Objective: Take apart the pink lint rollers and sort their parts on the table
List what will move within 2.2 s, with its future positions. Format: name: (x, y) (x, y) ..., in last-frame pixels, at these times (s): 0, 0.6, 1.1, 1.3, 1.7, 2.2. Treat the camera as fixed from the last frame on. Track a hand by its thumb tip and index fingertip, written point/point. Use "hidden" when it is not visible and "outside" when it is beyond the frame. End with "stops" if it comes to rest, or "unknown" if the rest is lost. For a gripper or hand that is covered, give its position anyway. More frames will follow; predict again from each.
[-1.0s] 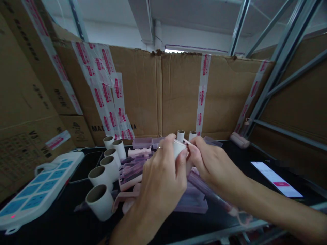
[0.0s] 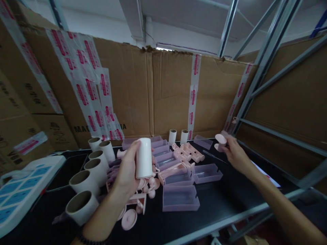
white lint roll: (144, 158) (150, 164) (150, 170) (148, 172) (149, 179) (151, 189)
pink roller frame: (221, 143) (214, 154) (211, 159) stops
left hand: (143, 143)/(152, 149) (154, 150)/(153, 150) (162, 162)/(160, 156) (160, 164)/(160, 159) (163, 173)/(163, 171) (168, 184)/(167, 183)
right hand: (223, 147)/(220, 139) (223, 157)/(220, 148) (166, 159)/(157, 152) (167, 162)/(157, 155) (168, 174)/(156, 162) (175, 186)/(157, 171)

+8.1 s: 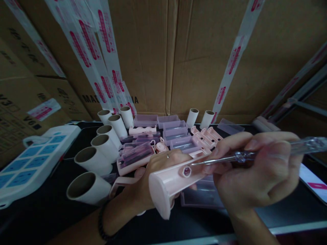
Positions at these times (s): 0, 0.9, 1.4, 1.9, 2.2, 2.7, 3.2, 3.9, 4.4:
pink roller frame: (181, 177) (188, 178) (183, 166) (177, 156) (181, 148) (205, 135) (213, 136) (226, 137) (226, 137)
clear purple roller handle: hidden hidden hidden hidden (168, 164) (154, 136) (160, 141) (178, 152) (161, 158)
pink heart-shaped handle cap: hidden hidden hidden hidden hidden hidden (200, 133) (191, 153) (232, 142)
clear-handled screwdriver: (258, 154) (221, 138) (245, 132) (275, 125) (208, 146) hidden hidden (207, 139) (272, 135)
left hand: (192, 182)/(191, 177) (179, 192)/(184, 185) unknown
right hand: (274, 140)/(248, 152) (228, 118)/(219, 132) unknown

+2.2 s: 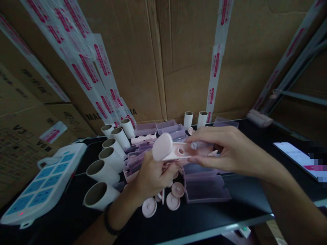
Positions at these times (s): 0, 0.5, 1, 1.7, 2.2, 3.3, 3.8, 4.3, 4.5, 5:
pink roller frame: (179, 150) (203, 135) (210, 135) (222, 135) stops
clear purple roller handle: (168, 165) (152, 143) (159, 146) (176, 154) (160, 161) (165, 150) (166, 151) hidden hidden hidden
pink heart-shaped handle cap: hidden hidden (194, 134) (187, 153) (216, 138) hidden hidden hidden hidden hidden
clear-handled screwdriver: (197, 145) hidden hidden (197, 138) (243, 126) (247, 98) (256, 115) (266, 110) (268, 86) (219, 112)
pink roller frame with heart handle: (263, 114) (263, 114) (263, 114) (263, 114) (263, 114) hidden (259, 111) (263, 111) (254, 83) (197, 111)
clear purple roller cover: (259, 119) (259, 119) (259, 119) (259, 119) (259, 119) hidden (253, 119) (252, 118) (236, 93) (172, 155)
white lint roll: hidden hidden hidden hidden hidden hidden hidden (253, 117) (238, 92) (188, 124)
left hand: (179, 162)/(180, 161) (157, 141)/(151, 134) (168, 144)/(160, 145) (183, 156)/(180, 153) (176, 146)/(168, 168) (163, 152)/(165, 150) (165, 150)/(166, 149) (169, 151)/(172, 151) (174, 147)/(168, 134) (170, 145)/(160, 140)
right hand: (192, 158)/(189, 149) (200, 136)/(209, 138) (201, 124)/(199, 136) (190, 145)/(194, 155) (218, 135)/(215, 141) (244, 103)/(246, 104) (251, 114)/(259, 120) (256, 106)/(272, 112) (248, 95)/(248, 100) (203, 122)/(200, 126)

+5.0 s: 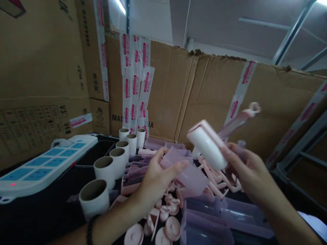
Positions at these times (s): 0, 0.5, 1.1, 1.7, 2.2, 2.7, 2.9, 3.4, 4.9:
clear-handled screwdriver: (241, 145) (283, 145) (263, 146) (242, 163) (259, 180) (274, 195) stops
pink roller frame with heart handle: (221, 137) (284, 134) (271, 135) (270, 162) (218, 147) (212, 160) (216, 164) hidden hidden
clear purple roller cover: (185, 171) (182, 159) (197, 169) (195, 170) stops
white lint roll: (206, 148) (254, 130) (234, 135) (217, 174) (193, 162) (191, 176) (186, 178) (208, 172) (188, 146)
pink round end cap: hidden hidden hidden hidden hidden (214, 182) (202, 185) (222, 156) hidden
left hand: (187, 160)/(175, 154) (184, 156)/(174, 150) (194, 173)/(188, 160) (225, 160)/(212, 150) (200, 151)/(186, 150) (189, 156)/(183, 156) (186, 154)/(191, 170) unknown
right hand: (223, 149)/(218, 154) (266, 139)/(260, 143) (249, 141)/(243, 144) (229, 167)/(220, 168) unknown

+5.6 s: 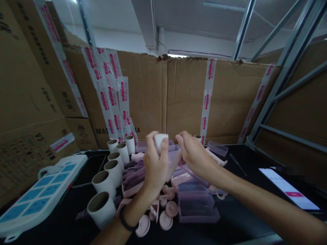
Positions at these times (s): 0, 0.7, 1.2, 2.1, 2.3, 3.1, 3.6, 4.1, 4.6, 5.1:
pink roller frame with heart handle: (176, 162) (234, 156) (224, 161) stops
white lint roll: (160, 144) (156, 158) (168, 159) (173, 167) (172, 166) (147, 150) (155, 150) (155, 151) (157, 151) (152, 150)
pink round end cap: hidden hidden (174, 153) (183, 165) hidden hidden hidden hidden hidden hidden
left hand: (165, 139)/(161, 135) (157, 142)/(161, 150) (179, 163)/(169, 152) (183, 175)/(179, 165) (183, 170)/(179, 161) (141, 142)/(136, 144) (151, 145)/(145, 142) (151, 145)/(144, 141) (153, 147)/(146, 141) (152, 147)/(141, 139)
right hand: (178, 138)/(178, 147) (236, 142)/(239, 146) (223, 142)/(220, 140) (189, 172)/(174, 158) (188, 159)/(176, 153) (166, 174)/(163, 175) (172, 157)/(167, 145) (173, 157)/(166, 145) (175, 158)/(166, 150) (172, 155)/(166, 150)

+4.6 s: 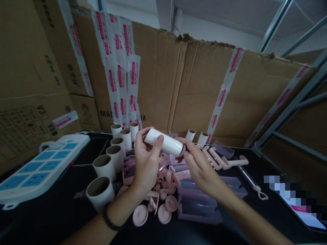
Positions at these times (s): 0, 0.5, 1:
white lint roll: (165, 142) (160, 140) (160, 132)
left hand: (163, 137)/(154, 130) (160, 136)/(149, 127) (158, 138)/(161, 123)
right hand: (184, 152)/(175, 143) (180, 148)/(173, 143) (165, 148)/(164, 148)

